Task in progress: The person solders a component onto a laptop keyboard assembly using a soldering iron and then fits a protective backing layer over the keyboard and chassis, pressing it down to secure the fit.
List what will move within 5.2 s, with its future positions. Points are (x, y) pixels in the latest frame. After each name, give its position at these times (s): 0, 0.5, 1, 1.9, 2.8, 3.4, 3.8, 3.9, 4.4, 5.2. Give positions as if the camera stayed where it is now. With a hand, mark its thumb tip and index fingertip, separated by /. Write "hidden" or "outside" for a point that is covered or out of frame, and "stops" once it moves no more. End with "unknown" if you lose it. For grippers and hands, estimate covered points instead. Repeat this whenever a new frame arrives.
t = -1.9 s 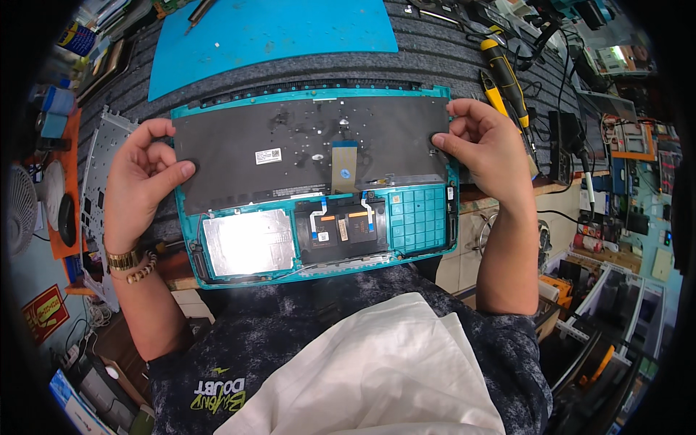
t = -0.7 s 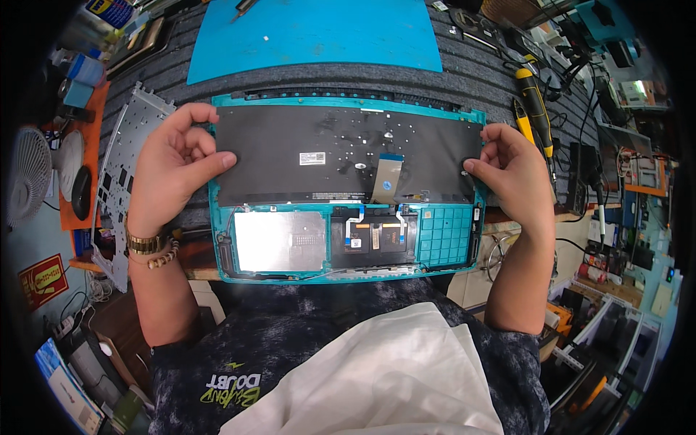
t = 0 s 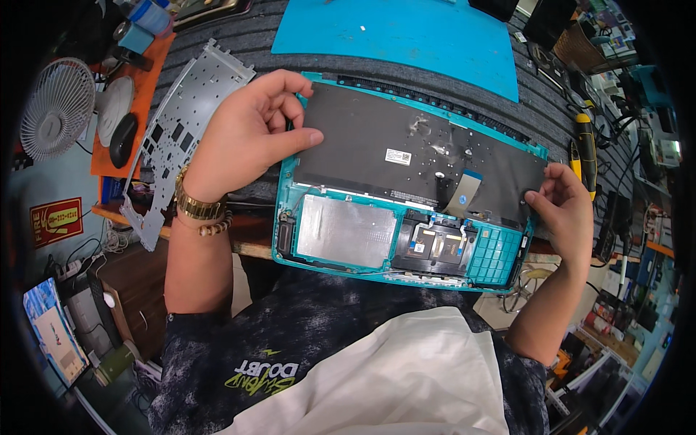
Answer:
left hand: (313, 138)/(312, 98) (313, 136)/(310, 102) (314, 143)/(314, 105) (319, 144)/(317, 106) (311, 144)/(311, 104) (299, 138)/(298, 99) (284, 138)/(281, 97) stops

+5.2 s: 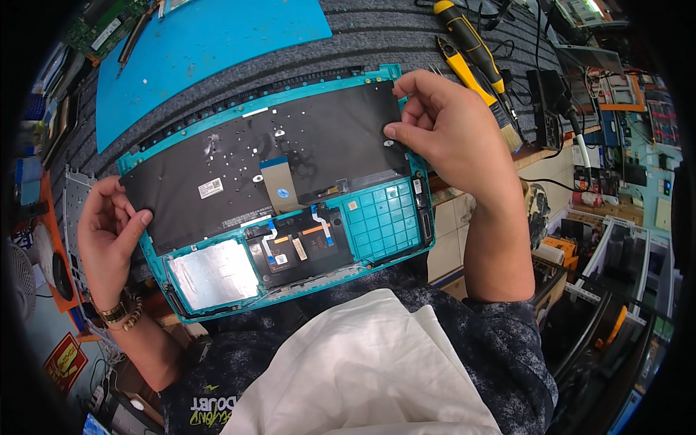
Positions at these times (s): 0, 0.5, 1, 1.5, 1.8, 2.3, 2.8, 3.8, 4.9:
left hand: (144, 217)/(126, 181) (148, 216)/(127, 181) (151, 215)/(129, 182) (151, 218)/(131, 166) (153, 226)/(171, 171) (163, 220)/(199, 154) (252, 195)/(250, 128) (257, 196)/(246, 126) (253, 196)/(244, 125)
right hand: (393, 133)/(398, 102) (395, 134)/(400, 101) (401, 136)/(400, 97) (396, 145)/(349, 112) (361, 148)/(320, 109) (347, 154)/(289, 107) (334, 156)/(272, 124) (355, 148)/(345, 94) (380, 144)/(390, 90)

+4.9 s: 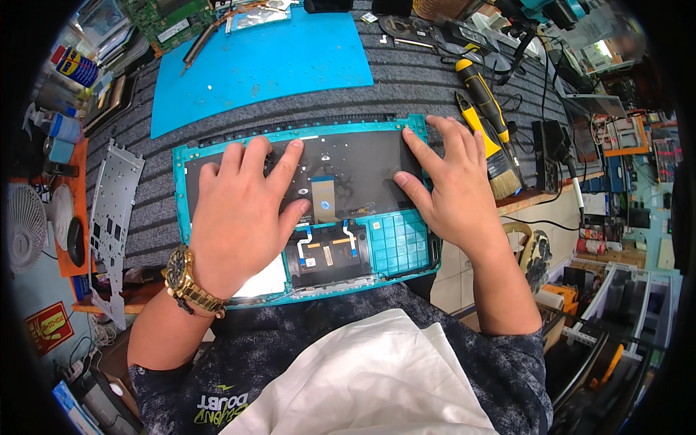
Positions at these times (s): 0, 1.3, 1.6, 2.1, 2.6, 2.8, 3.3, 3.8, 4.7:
right hand: (403, 179)/(416, 135) (407, 228)/(420, 176) (403, 244)/(410, 195) (409, 256)/(419, 207) (381, 264)/(382, 213) (388, 261)/(391, 212) (366, 251)/(366, 188) (363, 234)/(358, 166) (340, 202)/(322, 156)

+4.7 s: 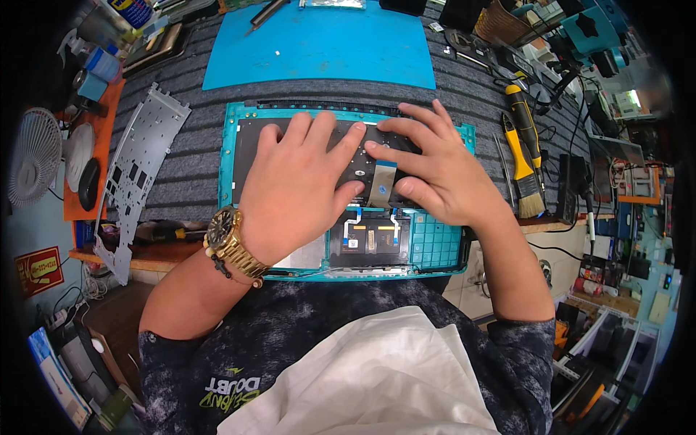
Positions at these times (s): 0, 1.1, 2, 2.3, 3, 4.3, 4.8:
left hand: (350, 185)/(363, 129) (331, 218)/(363, 192) (321, 231)/(342, 181) (328, 229)/(340, 168) (365, 192)/(343, 126) (359, 207)/(339, 142) (307, 200)/(271, 147)
right hand: (392, 190)/(379, 144) (406, 248)/(394, 202) (409, 240)/(398, 201) stops

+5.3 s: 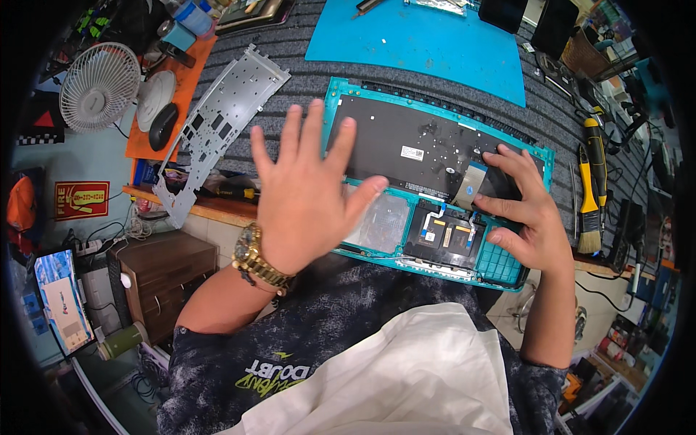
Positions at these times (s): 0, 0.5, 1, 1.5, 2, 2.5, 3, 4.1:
left hand: (379, 187)/(352, 123) (441, 239)/(434, 174) (366, 208)/(327, 148) (436, 260)/(433, 193) (405, 245)/(385, 181) (366, 226)/(321, 169) (368, 228)/(319, 174) (364, 209)/(338, 159)

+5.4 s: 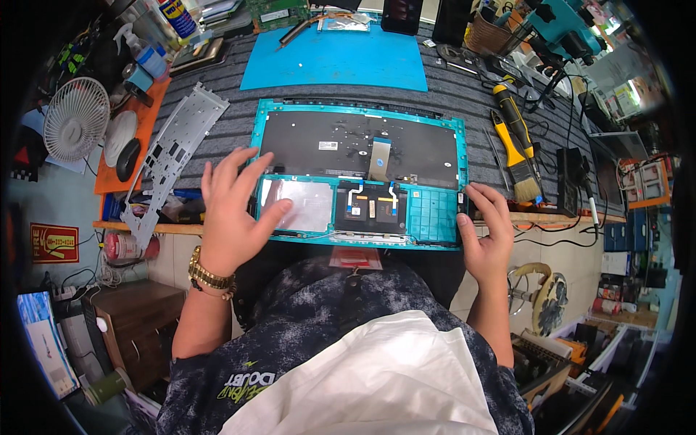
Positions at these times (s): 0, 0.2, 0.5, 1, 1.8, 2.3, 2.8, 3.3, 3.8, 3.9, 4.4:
perforated metal keyboard plate: (174, 150) (174, 150) (174, 150) (175, 148) (223, 103) (267, 99) (274, 109) (328, 121) (465, 97) (482, 92) (442, 73)
left hand: (286, 208)/(269, 161) (232, 194)/(215, 159) (169, 183)/(148, 138) (173, 201)/(154, 139) (134, 185)/(268, 83) (162, 181)/(315, 87) (178, 197)/(331, 93) (293, 248)/(380, 120) (263, 154)/(315, 94) (243, 152)/(279, 110) (229, 180)/(232, 160)
right hand: (461, 218)/(470, 189) (463, 211)/(470, 184) (462, 208)/(469, 180) (462, 205)/(469, 180) (462, 217)/(471, 186) (436, 229)/(451, 185) (404, 242)/(423, 180) (410, 189)/(392, 172) (525, 144)/(503, 150) (543, 133)/(522, 140) (499, 66)/(493, 83)

